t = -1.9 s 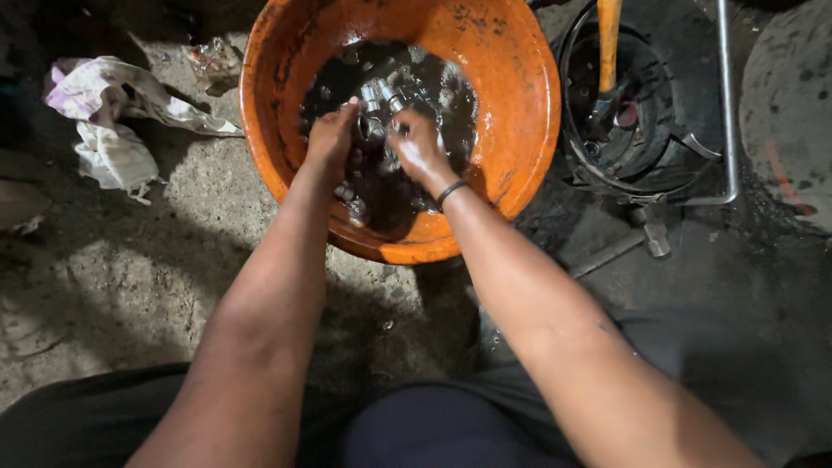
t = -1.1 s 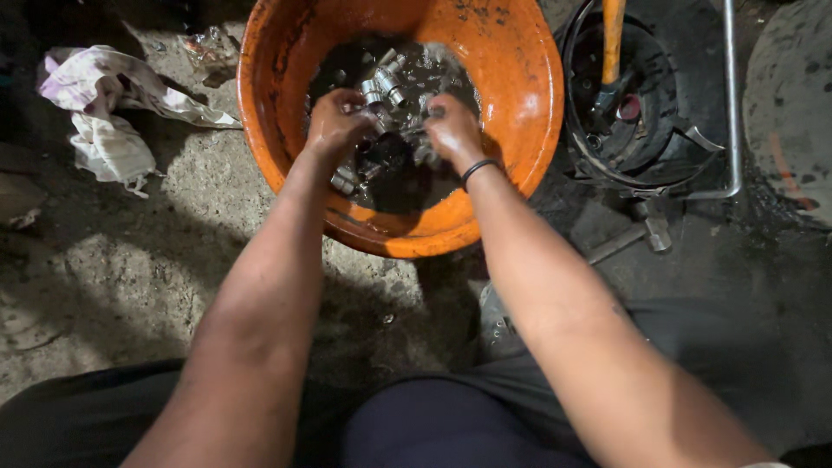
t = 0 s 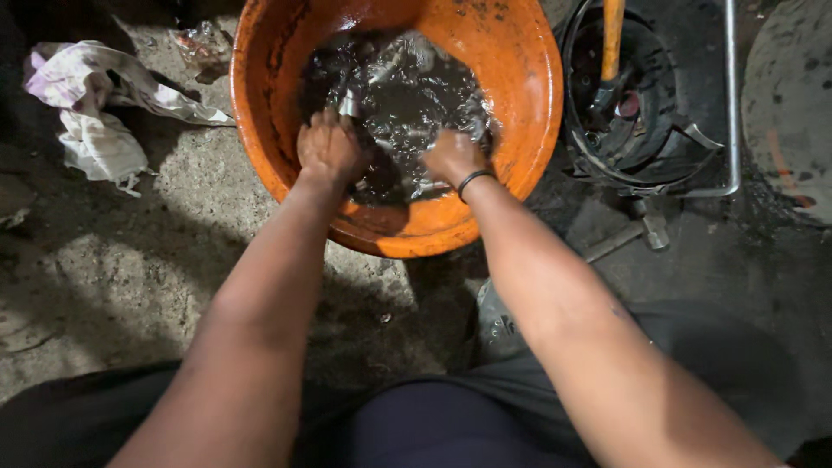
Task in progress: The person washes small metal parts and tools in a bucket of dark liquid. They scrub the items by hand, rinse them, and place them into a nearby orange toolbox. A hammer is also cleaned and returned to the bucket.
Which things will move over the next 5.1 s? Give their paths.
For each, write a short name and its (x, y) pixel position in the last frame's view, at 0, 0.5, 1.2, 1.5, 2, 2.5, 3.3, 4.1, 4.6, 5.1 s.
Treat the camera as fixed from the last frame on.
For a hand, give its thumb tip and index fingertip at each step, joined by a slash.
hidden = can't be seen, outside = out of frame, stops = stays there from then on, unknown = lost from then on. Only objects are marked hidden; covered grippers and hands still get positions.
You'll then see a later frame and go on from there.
bunch of large steel sockets: (351, 130) (371, 133) (362, 123) (373, 123) (370, 143) (380, 148) (401, 145) (369, 141) (359, 126) (370, 137)
left hand: (361, 144)/(344, 125) (366, 137)/(368, 123) (360, 94)/(370, 114) (364, 90)/(365, 117) (368, 111)/(352, 121) (352, 153)/(347, 128) (380, 184)/(373, 165) (370, 133)/(381, 123) (351, 117)/(362, 114) (371, 132)/(379, 128)
right hand: (423, 155)/(439, 145) (393, 153)/(383, 121) (373, 115)/(382, 118) (384, 119)/(382, 124) (378, 153)/(379, 154) (404, 170)/(407, 144) (416, 148)/(426, 132) (401, 108)/(394, 113) (362, 129)/(361, 124) (414, 130)/(413, 115)

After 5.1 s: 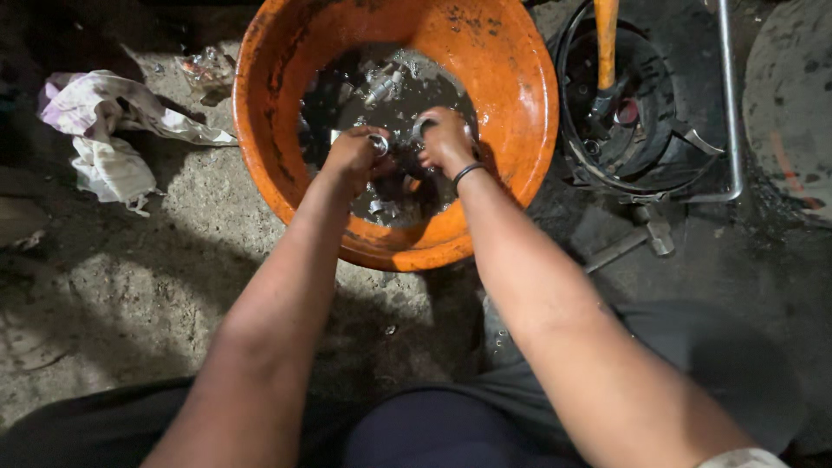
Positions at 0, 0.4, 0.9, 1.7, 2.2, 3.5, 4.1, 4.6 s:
bunch of large steel sockets: (377, 146) (375, 175) (387, 156) (411, 140) (415, 110) outside outside outside
left hand: (378, 141)/(386, 137) (381, 168)/(371, 166) (367, 165)/(358, 147) (391, 107)/(395, 126) (411, 87)/(408, 103) (417, 95)/(393, 44) (418, 98)/(392, 45) (414, 98)/(393, 54)
right hand: (420, 138)/(419, 124) (430, 147)/(439, 130) (422, 153)/(437, 137) (413, 112)/(407, 125) (416, 79)/(416, 88) outside outside (436, 35)/(435, 9)

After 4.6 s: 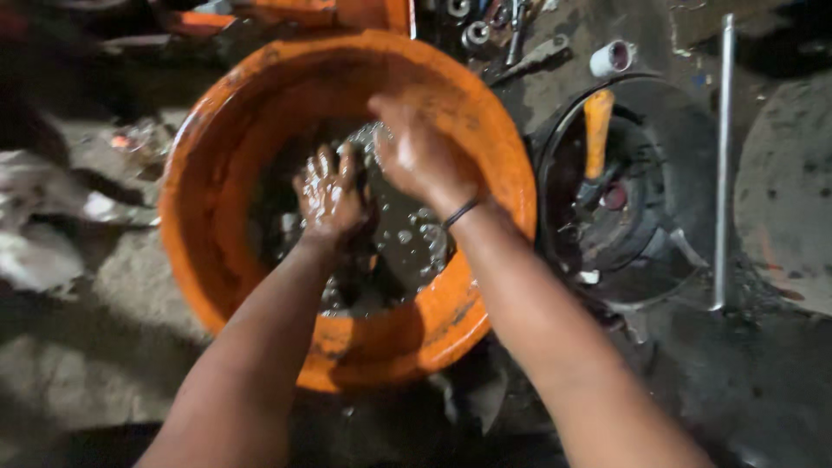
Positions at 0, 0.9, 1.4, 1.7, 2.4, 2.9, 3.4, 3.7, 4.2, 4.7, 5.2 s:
bunch of chrome sockets: hidden (336, 262) (337, 262) (324, 267) (327, 253) (306, 253) (304, 248) (300, 246) (302, 230) (318, 233) (322, 251)
dark wet scrubbing rag: hidden hidden hidden hidden hidden (378, 250) (373, 316) (351, 305) (329, 297) (303, 288) (319, 298)
left hand: (366, 192)/(343, 146) (329, 266)/(324, 247) (334, 253)/(340, 255) (334, 282)/(331, 269) (318, 238)/(318, 245) (297, 234)/(308, 240) (286, 221)/(294, 238) (283, 218)/(287, 240) (293, 210)/(291, 225) (302, 194)/(316, 211) (317, 209)/(324, 226)
right hand: (384, 140)/(384, 111) (335, 265)/(357, 245) (360, 215)/(350, 230) (372, 221)/(374, 222) (341, 260)/(341, 247) (375, 237)/(393, 214) (355, 309)/(378, 282) (327, 257)/(345, 247) (313, 284)/(306, 263) (323, 251)/(321, 246) (335, 257)/(332, 264)

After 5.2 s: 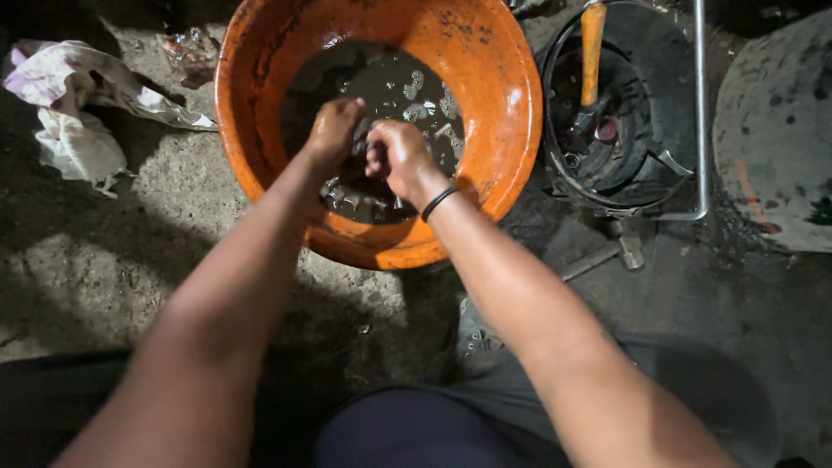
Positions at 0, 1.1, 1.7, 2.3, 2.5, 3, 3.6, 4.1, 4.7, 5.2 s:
bunch of chrome sockets: (364, 137) (359, 113) (341, 149) (372, 159) (376, 127) (417, 122) (394, 120) (368, 135) (352, 163) (400, 153)
dark wet scrubbing rag: (370, 149) (418, 136) (424, 106) (446, 105) stops
left hand: (359, 102)/(364, 122) (345, 81)/(362, 107) (339, 142)/(341, 141) (374, 162)/(361, 155) (374, 128)/(371, 135) (414, 136)/(418, 118) (399, 121)/(399, 123) (372, 119)/(364, 139) (344, 126)/(329, 121) (358, 181)/(356, 169)
right hand: (379, 133)/(376, 140) (398, 160)/(418, 134) (414, 103)/(438, 101) (392, 174)/(387, 151) (378, 139)/(369, 122) (424, 97)/(409, 124) (402, 97)/(397, 113) (442, 147)/(443, 154) (396, 192)/(413, 181) (404, 121)/(397, 152)

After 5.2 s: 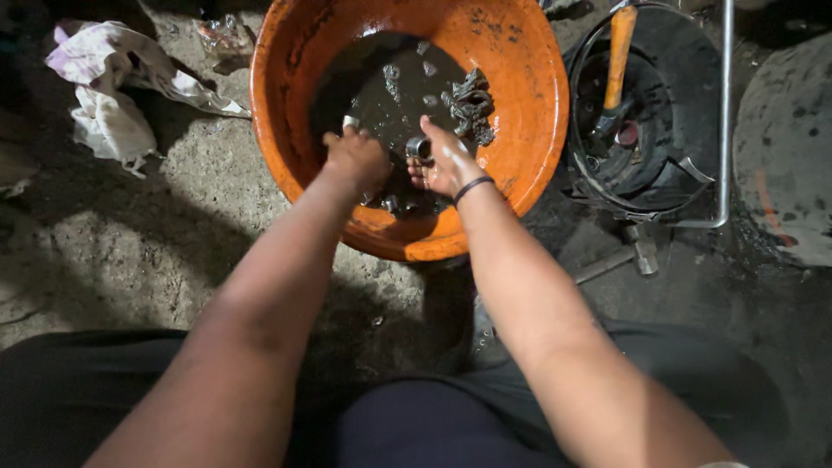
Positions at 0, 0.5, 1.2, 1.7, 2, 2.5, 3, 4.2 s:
bunch of chrome sockets: (417, 149) (408, 145) (395, 122) (396, 123) (373, 132) (369, 143) (366, 140) (404, 100)
left hand: (375, 175)/(372, 163) (388, 133)/(393, 145) (378, 120)/(382, 124) (379, 115)/(365, 119) (361, 109)/(372, 117) (369, 119)/(372, 123) (369, 113)/(374, 120) (411, 112)/(406, 97)
right hand: (423, 118)/(414, 148) (424, 149)/(413, 150) (403, 121)/(395, 121) (411, 133)/(401, 117) (389, 132)/(381, 119) (421, 132)/(418, 144) (461, 144)/(470, 150) (416, 88)/(394, 108)

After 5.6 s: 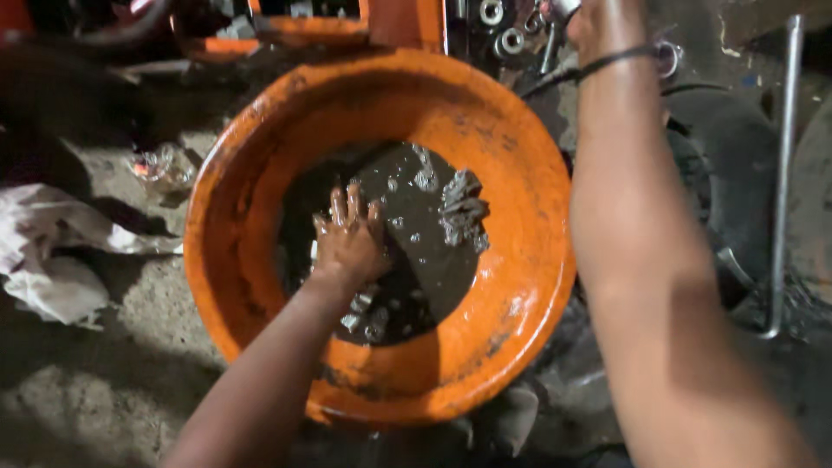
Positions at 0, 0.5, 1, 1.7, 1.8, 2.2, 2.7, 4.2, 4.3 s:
bunch of small steel sockets: (361, 312) (361, 312) (361, 312) (367, 290) (368, 295) (376, 298) (395, 292) (400, 286) (405, 276)
left hand: (388, 258)/(373, 202) (376, 240)/(373, 200) (380, 241)/(373, 199) (358, 283)/(338, 269) (350, 288)/(337, 272) (365, 261)/(351, 257) (379, 268)/(371, 248) (383, 305)/(388, 277) (390, 312)/(390, 273)

